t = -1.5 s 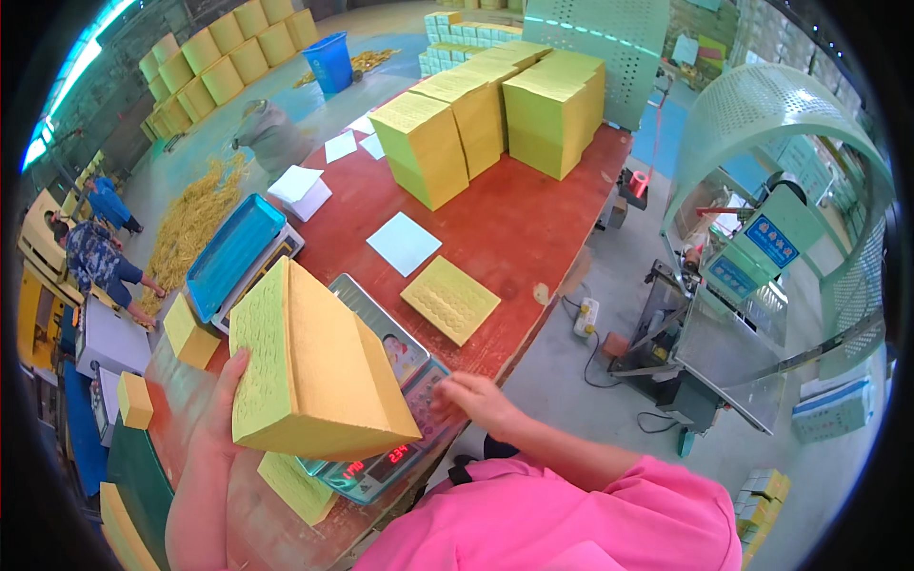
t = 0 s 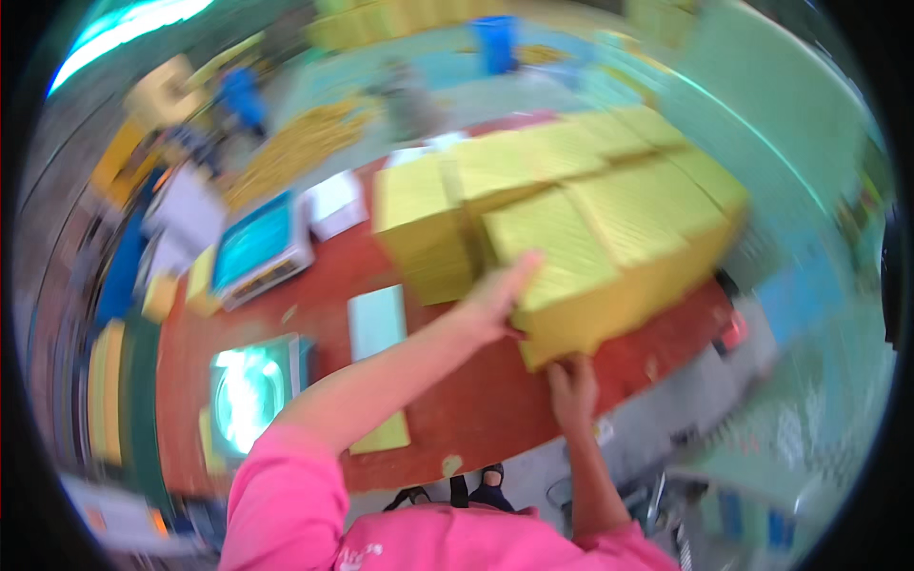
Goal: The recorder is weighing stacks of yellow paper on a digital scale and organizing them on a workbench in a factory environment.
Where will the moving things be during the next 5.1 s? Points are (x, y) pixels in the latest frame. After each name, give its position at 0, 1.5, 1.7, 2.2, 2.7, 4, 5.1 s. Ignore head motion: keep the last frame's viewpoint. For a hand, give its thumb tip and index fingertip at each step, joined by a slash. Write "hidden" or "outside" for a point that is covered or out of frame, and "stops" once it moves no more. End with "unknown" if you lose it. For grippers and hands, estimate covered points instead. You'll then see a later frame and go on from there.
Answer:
tall yellow paper stack: (557, 278) hidden hidden hidden (610, 273) stops
left hand: (537, 253)/(552, 270) (164, 512)/(153, 509) (170, 516)/(157, 511) (164, 513)/(155, 507) stops
right hand: (555, 367)/(563, 362) (186, 504)/(184, 505) (180, 508)/(180, 509) (173, 518)/(166, 511) (198, 551)/(189, 537) outside/(212, 562) outside/(212, 562)

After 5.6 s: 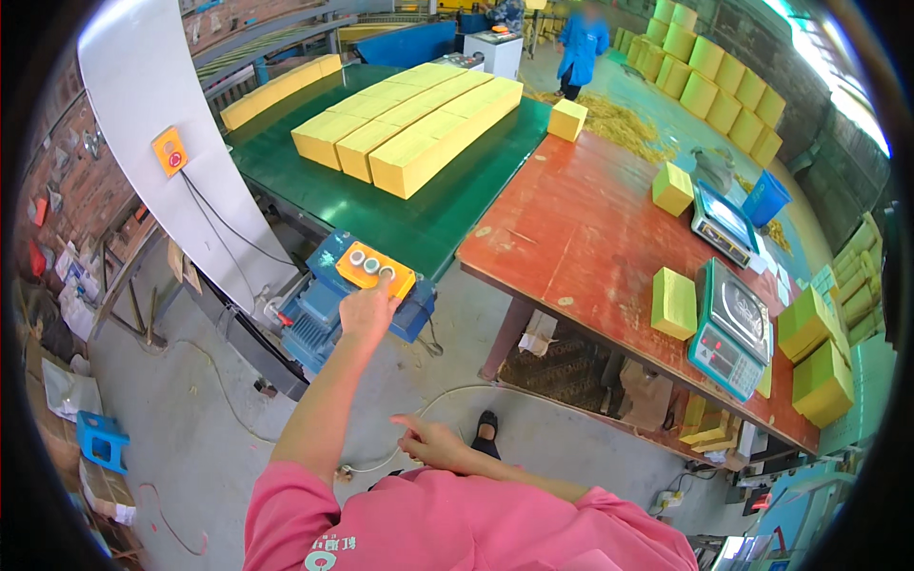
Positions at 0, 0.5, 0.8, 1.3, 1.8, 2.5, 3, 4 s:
yellow paper block: (567, 120) (567, 120) (567, 120) (567, 120) (567, 120) (567, 120) (586, 139) (586, 216)
left hand: (397, 302)/(386, 277) (396, 301)/(386, 278) (395, 302)/(385, 277) (393, 304)/(383, 276) (385, 308)/(376, 276) (454, 223)/(446, 204) (602, 124)/(598, 117) (628, 194)/(625, 177)
right hand: (401, 444)/(393, 421) (404, 444)/(394, 419) (402, 444)/(393, 420) (409, 438)/(402, 414) (470, 396)/(460, 373) (602, 307)/(602, 288) (606, 318)/(610, 302) (609, 304)/(617, 288)

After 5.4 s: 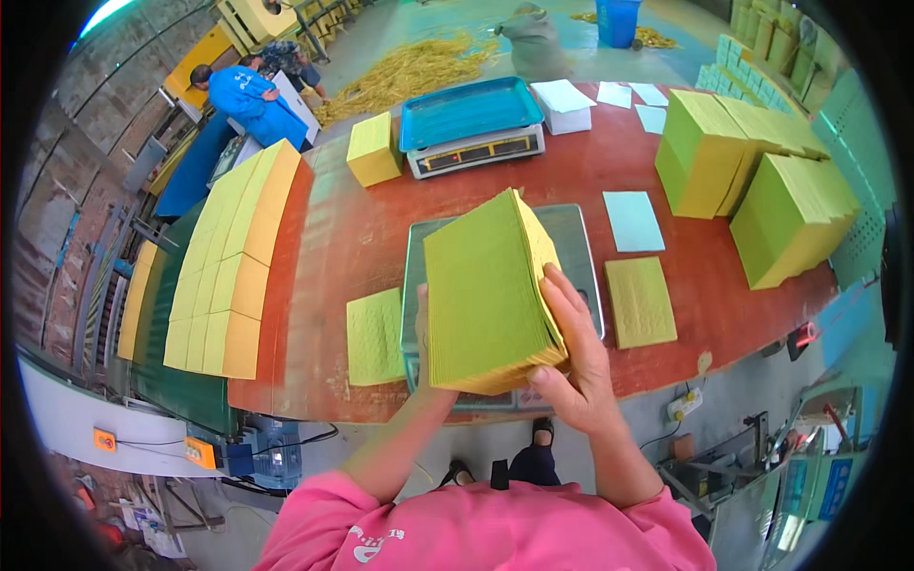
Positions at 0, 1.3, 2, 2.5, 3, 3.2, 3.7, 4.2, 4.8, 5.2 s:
yellow paper block: (493, 297) (514, 293) stops
yellow paper block: (231, 344) (236, 341) (244, 383) (260, 409) (315, 353) (432, 223) (491, 199) (498, 219) stops
left hand: (466, 301)/(472, 276) (249, 348)/(222, 330) (249, 431)/(261, 425) (261, 432)/(260, 419) (261, 382)/(285, 356) (359, 216)/(395, 196) (439, 164)/(453, 170) (407, 205)/(428, 196) (299, 334)/(340, 308) (309, 394)/(345, 393)
right hand: (532, 373)/(547, 288) (282, 393)/(266, 371) (259, 373)/(254, 349) (272, 423)/(275, 397) (376, 373)/(391, 335) (534, 228)/(514, 224) (562, 214)/(541, 217) (596, 195)/(575, 181) (685, 339)/(660, 316) (620, 445)/(596, 423)

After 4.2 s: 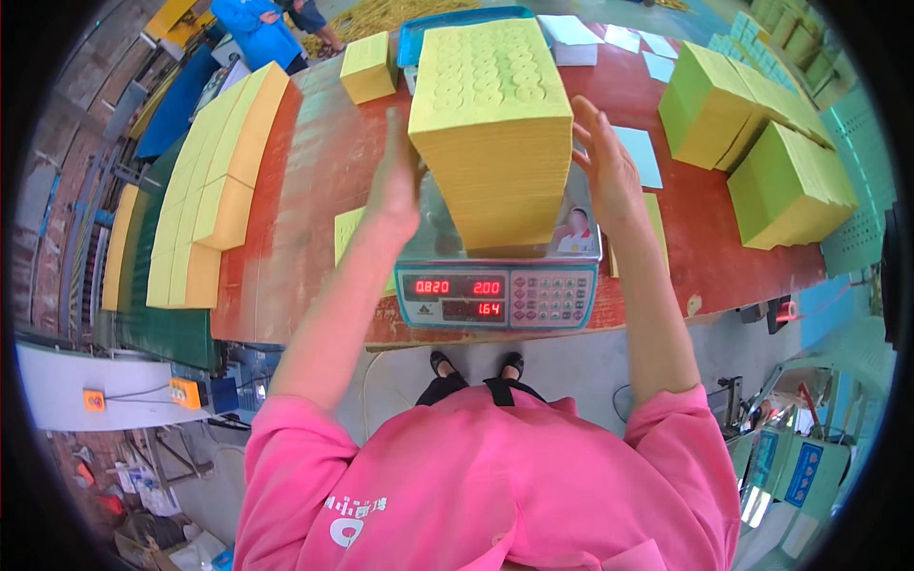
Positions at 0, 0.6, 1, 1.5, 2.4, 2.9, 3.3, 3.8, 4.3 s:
thin bunch of yellow sheets: (654, 236) (654, 236) (654, 236) (654, 236) (640, 230) (676, 262) (688, 287) (478, 34) (489, 65)
left hand: (401, 112)/(423, 108) (282, 252)/(326, 225) (293, 320)/(329, 317) (301, 308)/(336, 309) (625, 278)/(633, 261) (645, 301)/(646, 296) (645, 298)/(642, 299) (417, 34)/(418, 60) (430, 66)/(423, 94)
right hand: (601, 118)/(578, 104) (682, 275)/(657, 250) (612, 378)/(588, 353) (607, 390)/(586, 369) (709, 332)/(694, 321) (698, 301)/(677, 295) (708, 333)/(705, 310) (537, 30)/outside (544, 72)/(552, 44)

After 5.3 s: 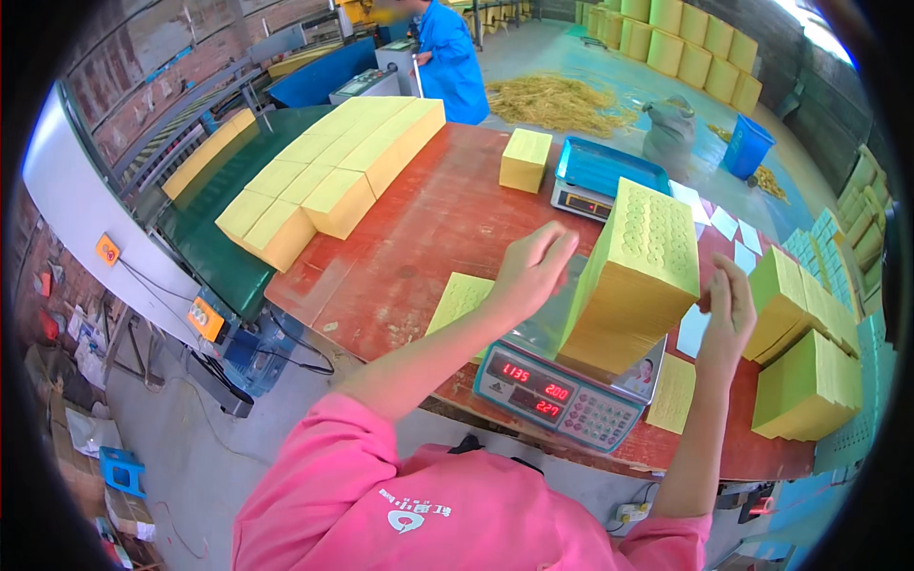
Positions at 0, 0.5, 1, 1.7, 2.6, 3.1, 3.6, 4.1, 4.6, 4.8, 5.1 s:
yellow paper block: (607, 340) (607, 340) (607, 340) (595, 342) (630, 428) (720, 415) (751, 411) (755, 394) stops
yellow paper block: (643, 278) (643, 278) (643, 278) (625, 271) (696, 369) (758, 375) (787, 375) stops
thin bunch of yellow sheets: (656, 236) (656, 236) (656, 236) (646, 244) (727, 356) (780, 357) (810, 356) (816, 363) hidden hidden hidden
left hand: (571, 238)/(567, 258) (411, 300)/(415, 313) (450, 315)/(456, 327) (615, 205)/(620, 223) (708, 307)/(701, 332) (769, 345)/(759, 355) (780, 355)/(772, 351) (747, 386)/(738, 366) (340, 225)/(338, 224) (339, 198)/(330, 192) (361, 203)/(347, 184)
right hand: (720, 275)/(714, 260) (693, 389)/(688, 376) (705, 409)/(702, 394) (662, 264)/(646, 259) (659, 440)/(652, 424) (746, 420)/(733, 412) (735, 453)/(736, 443) (718, 444)/(713, 432) (413, 329)/(402, 323) (355, 273)/(348, 268) (357, 187)/(363, 172)

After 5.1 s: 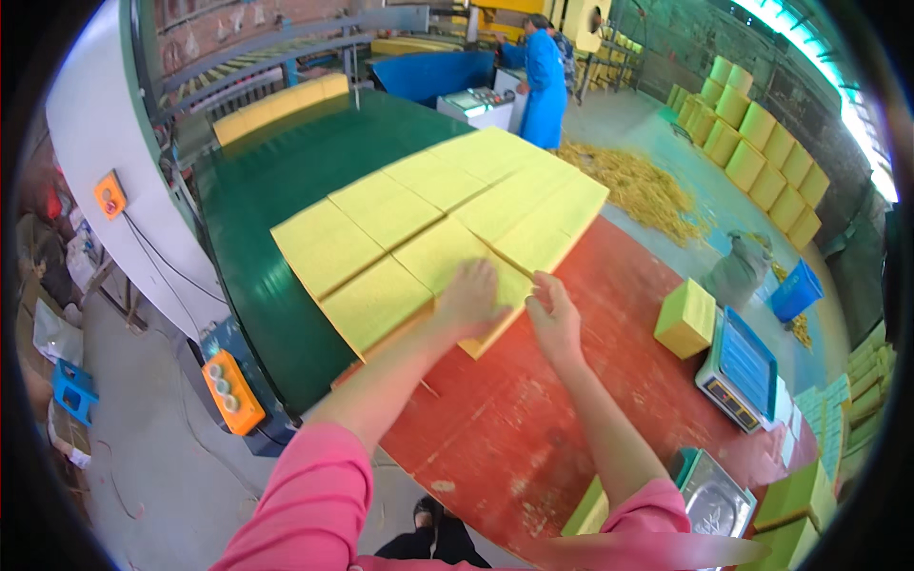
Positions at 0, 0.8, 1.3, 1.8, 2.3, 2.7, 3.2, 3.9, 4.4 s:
yellow paper block: (483, 300) (497, 341) (523, 500) (505, 514) (480, 534) (706, 559) (732, 515) (721, 520) (721, 520)
yellow paper block: (531, 250) (534, 275) (563, 376) (558, 419) (558, 419) (558, 419) (558, 419) (558, 426) (485, 476)
left hand: (508, 307)/(491, 266) (514, 353)/(502, 307) (529, 530)/(543, 478) (510, 535)/(526, 487) (453, 512)/(469, 480) (673, 545)/(687, 546) (685, 503)/(692, 501) (537, 447)/(561, 391) (420, 490)/(407, 430)
right hand: (529, 300)/(538, 278) (523, 261)/(534, 246) (564, 362)/(584, 339) (568, 534)/(568, 523) outside/(496, 550) outside (743, 529)/(755, 508) (678, 557)/(701, 528) (510, 483)/(523, 469)

